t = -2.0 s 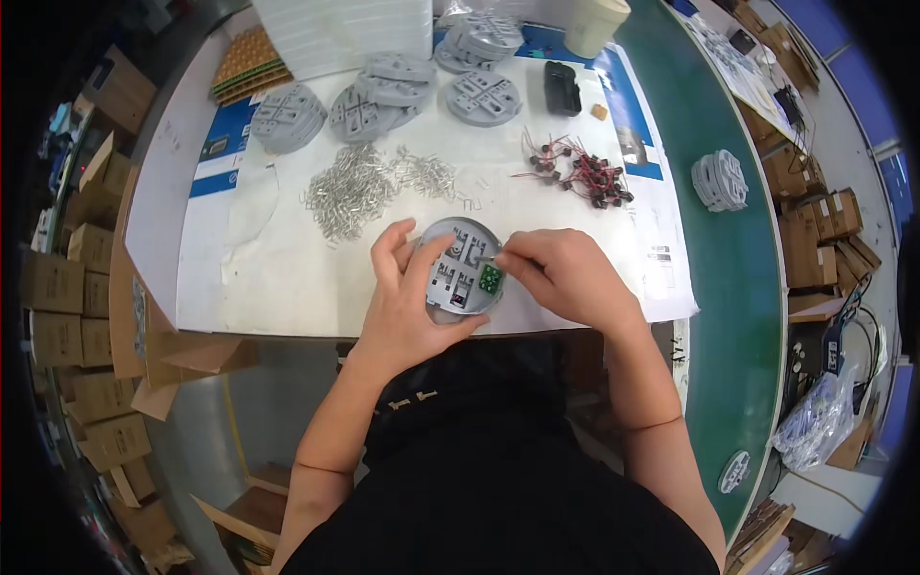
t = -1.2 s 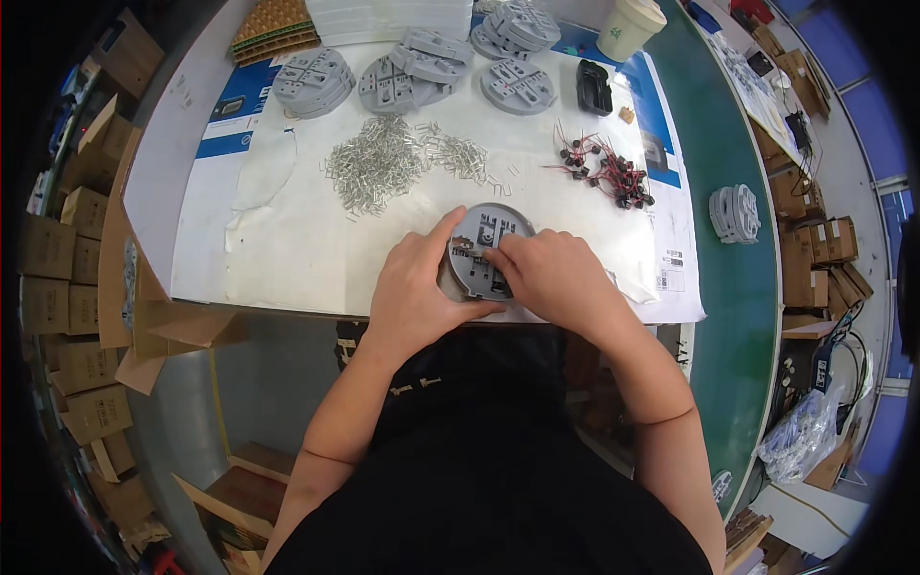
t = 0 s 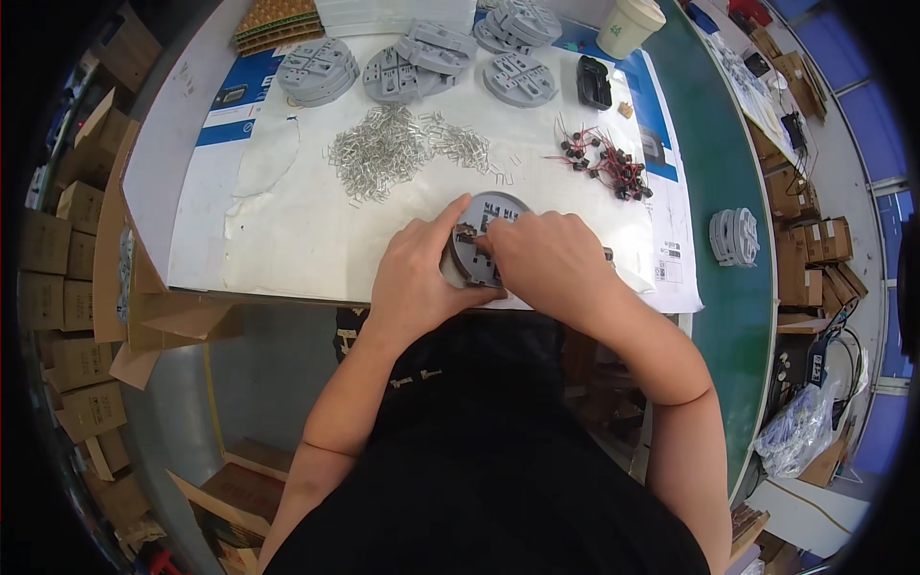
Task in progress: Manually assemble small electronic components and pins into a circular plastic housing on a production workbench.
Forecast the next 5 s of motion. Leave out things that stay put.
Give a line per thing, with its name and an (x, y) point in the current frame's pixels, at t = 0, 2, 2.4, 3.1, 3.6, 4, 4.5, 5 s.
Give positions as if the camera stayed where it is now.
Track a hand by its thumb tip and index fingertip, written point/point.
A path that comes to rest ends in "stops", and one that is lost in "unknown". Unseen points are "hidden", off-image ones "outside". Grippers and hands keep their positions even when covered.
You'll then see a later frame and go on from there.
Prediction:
round gray plastic housing: (490, 239) (768, 278) (775, 315) stops
round gray plastic housing: (745, 236) (745, 236) (749, 298) (674, 130) (679, 130) (512, 223) (486, 232) (482, 233)
stack of gray plastic housings: (735, 237) (735, 237) (740, 299) (670, 138) stops
metal tweezers: (486, 241) hidden hidden hidden hidden hidden (522, 143) (518, 171)
small green block: hidden hidden hidden hidden hidden (427, 204) (469, 219) (459, 215)
left hand: (494, 287)/(469, 194) (434, 237)/(438, 230) (444, 243)/(454, 236) (458, 245)/(467, 236) (468, 251)/(473, 238) (463, 258)/(439, 196) (478, 281)/(476, 201) (477, 280)/(468, 200)
right hand: (495, 253)/(505, 253) (760, 281)/(775, 283) (706, 321)/(750, 289) (654, 168)/(685, 127) (684, 154)/(689, 149) (570, 230)/(567, 221) (517, 166)/(525, 163) (499, 202)/(508, 195)

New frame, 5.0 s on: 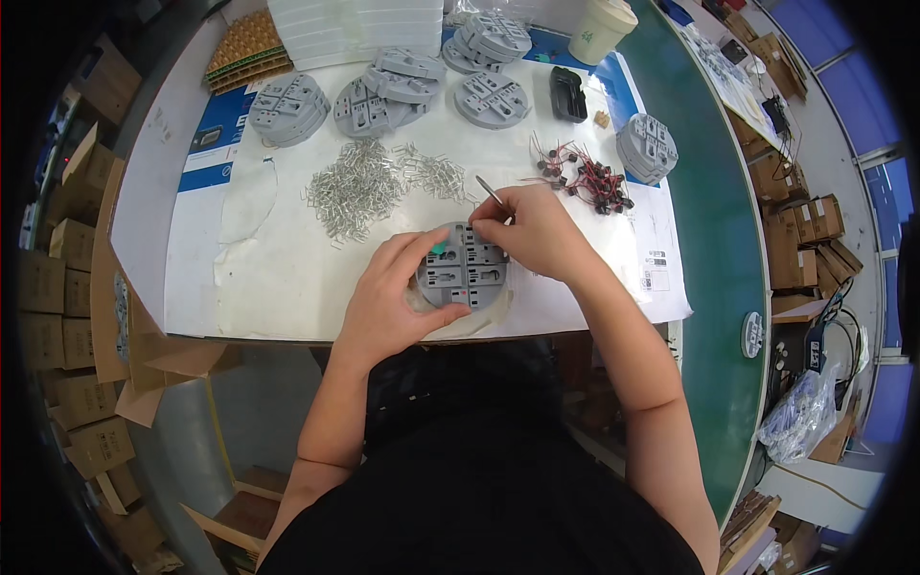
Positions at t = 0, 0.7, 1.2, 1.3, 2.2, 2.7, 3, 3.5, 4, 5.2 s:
metal tweezers: (494, 197) (491, 262) (499, 297) (497, 297) (542, 282) (573, 271) (583, 264) (567, 277) (522, 280) (497, 319)
small green block: (438, 249) (440, 245) (456, 234) (455, 232) (471, 231) stops
black buzzer with wires: hidden hidden hidden hidden (538, 205) (515, 257) (526, 249) (501, 259) (496, 273) (490, 273)
left hand: (463, 310)/(446, 233) (461, 309)/(446, 233) (457, 243)/(454, 225) (458, 243)/(454, 229) (499, 230)/(484, 187) (501, 259)/(498, 250) (489, 260)/(489, 260) (488, 259)/(487, 265) (464, 275)/(457, 274) (477, 310)/(471, 220)
right hand: (478, 230)/(487, 221) (491, 250)/(478, 226) (498, 268)/(491, 243) (497, 268)/(490, 243) (542, 217)/(543, 199) (507, 268)/(516, 247) (518, 262)/(515, 241) (505, 279)/(501, 258) (506, 280)/(500, 265) (510, 304)/(498, 271)

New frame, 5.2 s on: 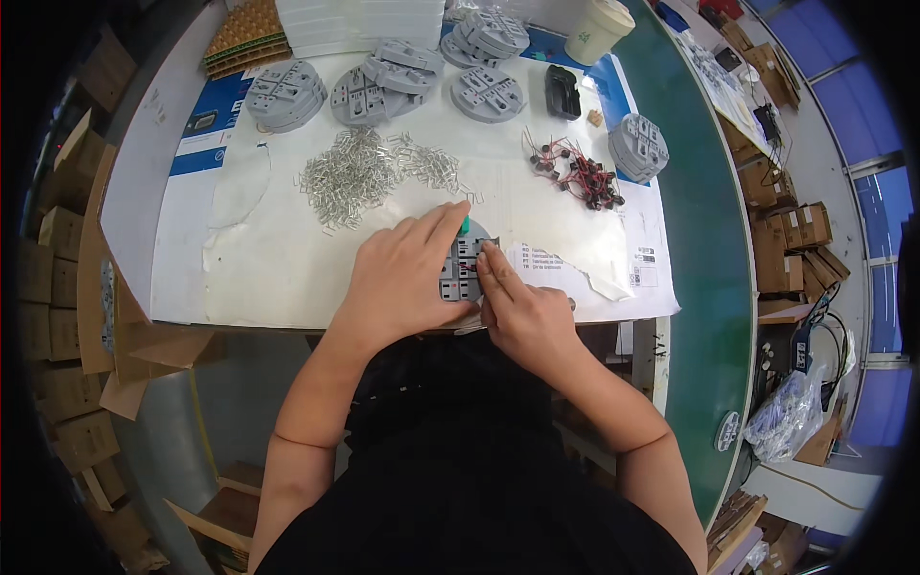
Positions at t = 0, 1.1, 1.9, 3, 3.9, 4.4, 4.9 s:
metal tweezers: (486, 312) (568, 260) (467, 265) stops
small green block: (464, 226) (408, 250) hidden hidden hidden hidden hidden
right hand: (500, 297)/(488, 263) (589, 204)/(560, 239) (477, 269)/(506, 273) (471, 271)/(496, 270) stops

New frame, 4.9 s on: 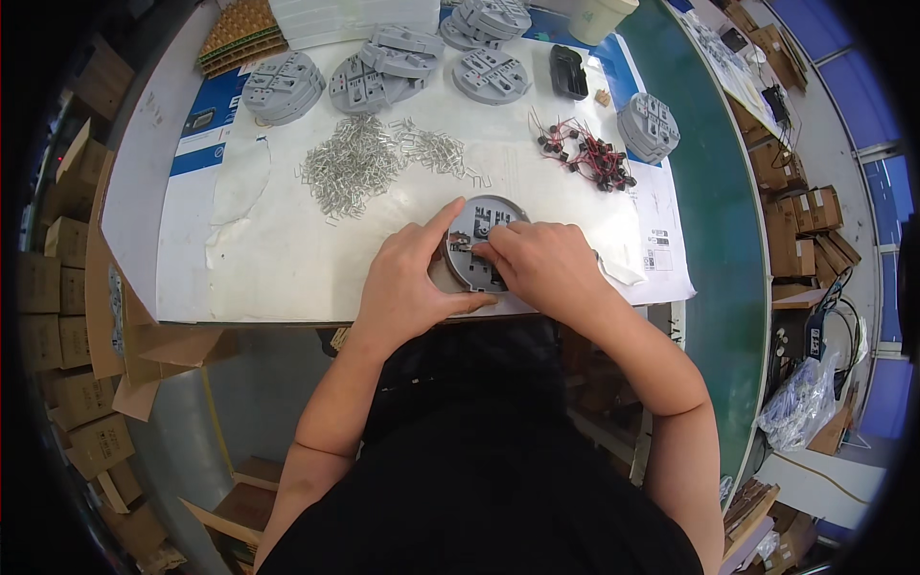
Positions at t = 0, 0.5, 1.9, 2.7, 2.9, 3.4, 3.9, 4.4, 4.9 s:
round gray plastic housing: (486, 244) (482, 251) (481, 246) (488, 235) (712, 183) (743, 215) (759, 242) stops
round gray plastic housing: (651, 122) (651, 122) (651, 122) (651, 122) (651, 122) (651, 122) (667, 96) (452, 246) (451, 248)
metal tweezers: (471, 249) (476, 242) (472, 245) (478, 293) (527, 259) (631, 185) (696, 138) (516, 161) (484, 167)
small green block: hidden hidden hidden hidden hidden (425, 241) (412, 224) (435, 222) (432, 224)
right hand: (481, 253)/(503, 254) (497, 253)/(514, 255) (476, 253)/(506, 251) (474, 290)/(483, 255) (599, 183)/(628, 147) (742, 192)/(751, 198) (677, 135)/(676, 130) (501, 196)/(499, 185) (487, 186)/(495, 183)

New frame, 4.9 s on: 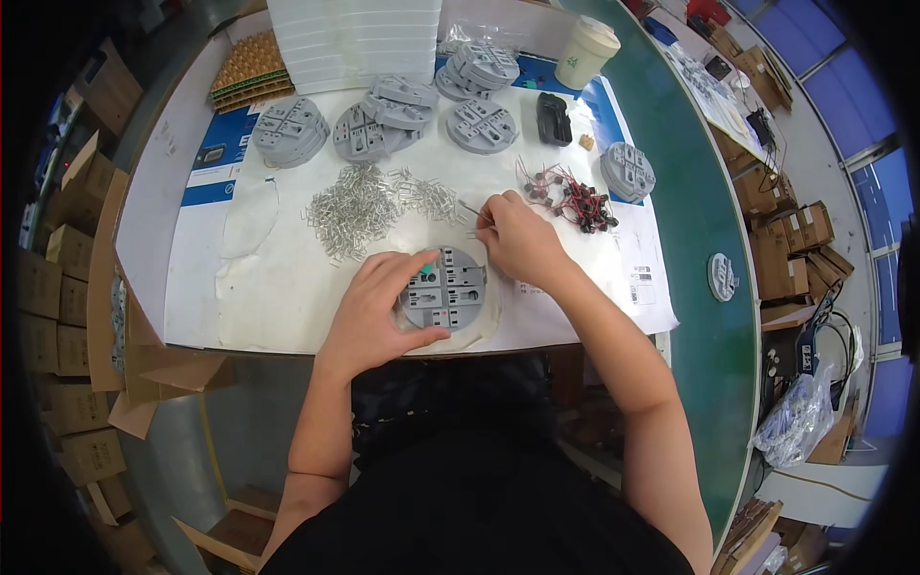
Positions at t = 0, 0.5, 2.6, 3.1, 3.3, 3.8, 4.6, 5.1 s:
round gray plastic housing: (444, 289) (459, 284) (458, 287) (457, 287) (459, 287) (457, 285) (465, 289) (465, 289)
metal tweezers: (476, 213) (497, 215) (481, 215) (493, 213) (489, 245) (483, 305) (567, 224) (570, 262)
small green block: (427, 267) (442, 267) (445, 268) (444, 268) (443, 268) (449, 248) (464, 259) (471, 255)
left hand: (438, 337)/(435, 254) (456, 331)/(451, 249) (456, 330)/(451, 255) (457, 331)/(452, 255) (456, 330)/(451, 253) (450, 267)/(452, 231) (458, 273)/(470, 237) (478, 271)/(474, 215)
right hand: (479, 231)/(486, 227) (488, 248)/(491, 241) (472, 246)/(490, 248) (479, 244)/(492, 240) (480, 257)/(477, 242) (485, 289)/(478, 266) (553, 230)/(555, 213) (532, 252)/(534, 234)

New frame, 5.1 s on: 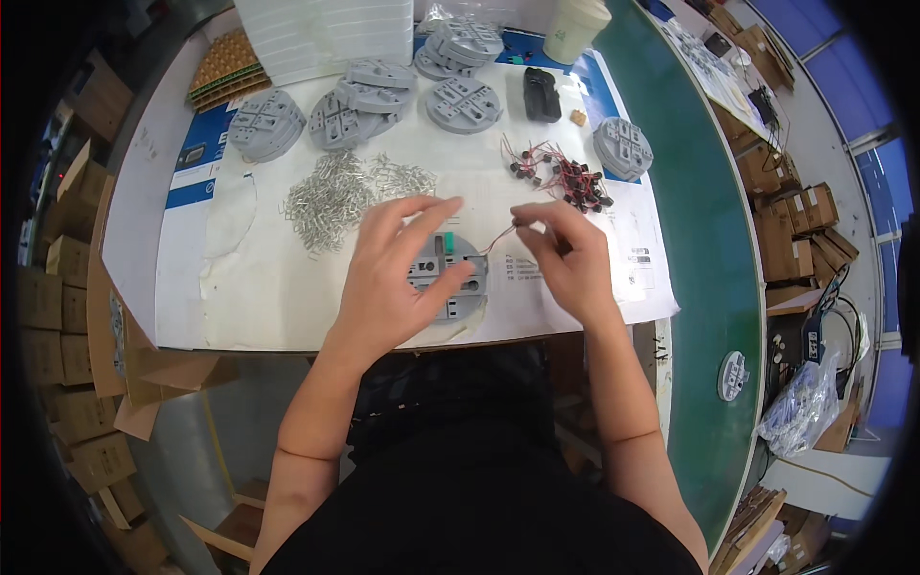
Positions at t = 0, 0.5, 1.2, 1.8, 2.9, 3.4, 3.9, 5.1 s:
metal tweezers: (561, 244) (527, 278) (469, 277) (490, 288) (513, 249) (487, 245) (441, 276) (435, 274)
black buzzer with wires: (519, 221) (486, 267) (476, 282) (475, 280) (467, 282) hidden hidden hidden
left hand: (459, 258)/(451, 198) (466, 275)/(462, 261) (445, 298)/(436, 274) (453, 318)/(443, 236) (460, 312)/(457, 227) (448, 320)/(432, 243) (453, 324)/(421, 226) (456, 324)/(423, 229)
right hand: (520, 235)/(521, 216) (481, 280)/(486, 259) (485, 288)/(485, 276) (487, 294)/(480, 277) (485, 232)/(473, 272) (504, 247)/(509, 259) (454, 280)/(479, 282) (446, 280)/(467, 281)

